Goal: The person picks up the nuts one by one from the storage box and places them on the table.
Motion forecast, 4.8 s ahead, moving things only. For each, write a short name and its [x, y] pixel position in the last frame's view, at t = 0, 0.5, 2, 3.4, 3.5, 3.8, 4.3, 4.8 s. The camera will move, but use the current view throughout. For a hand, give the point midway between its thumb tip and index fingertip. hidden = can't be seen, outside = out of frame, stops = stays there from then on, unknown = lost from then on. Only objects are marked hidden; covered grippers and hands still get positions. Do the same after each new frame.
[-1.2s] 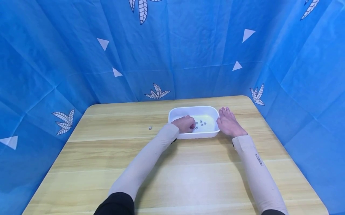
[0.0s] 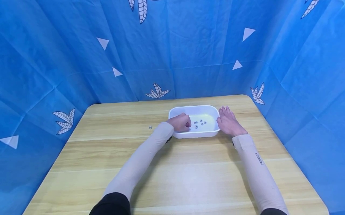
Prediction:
small metal nut: [190, 128] hidden [183, 124] [176, 121] [175, 120] [172, 119] [168, 119] [165, 120]
left hand: [188, 128] [185, 127] [181, 125] [173, 122] [173, 121] [170, 121] [166, 120] [163, 121]

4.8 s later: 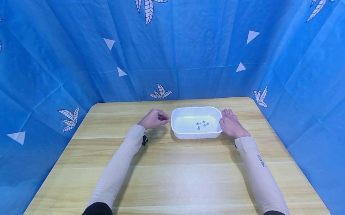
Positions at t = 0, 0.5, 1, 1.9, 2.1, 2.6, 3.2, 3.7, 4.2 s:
small metal nut: [168, 120] [166, 121] [164, 123] [158, 127] [158, 126] [157, 127] hidden hidden [156, 127]
left hand: [166, 121] [163, 122] [161, 123] [156, 128] [155, 128] [155, 128] [155, 128] [154, 128] [153, 123]

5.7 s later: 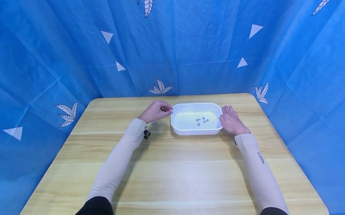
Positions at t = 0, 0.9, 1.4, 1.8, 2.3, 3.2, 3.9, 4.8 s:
left hand: [170, 112] [188, 121] [192, 125] [193, 126] [194, 126] [199, 127] [197, 127] [195, 126]

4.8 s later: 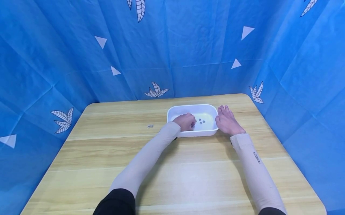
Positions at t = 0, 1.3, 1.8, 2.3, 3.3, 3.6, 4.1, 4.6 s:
small metal nut: hidden [190, 128] [187, 128] [185, 128] [178, 126] [177, 125] [176, 124] [174, 122]
left hand: [191, 128] [188, 128] [186, 128] [183, 128] [177, 127] [176, 126] [175, 124] [173, 123]

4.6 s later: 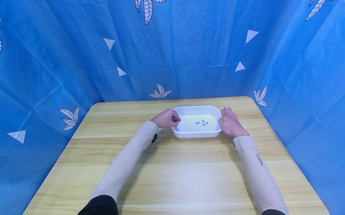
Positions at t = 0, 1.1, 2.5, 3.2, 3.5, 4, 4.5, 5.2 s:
small metal nut: [178, 122] [172, 119] [163, 122] [161, 125] [161, 126] stops
left hand: [177, 123] [171, 121] [160, 123] [158, 126] [158, 126] [157, 126] [157, 123] [160, 111]

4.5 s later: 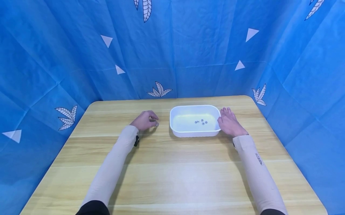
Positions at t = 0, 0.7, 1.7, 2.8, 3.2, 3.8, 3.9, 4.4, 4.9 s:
left hand: [156, 122] [159, 110] [185, 118] [193, 125] [193, 124] [193, 125] [194, 124] [195, 125] [196, 127]

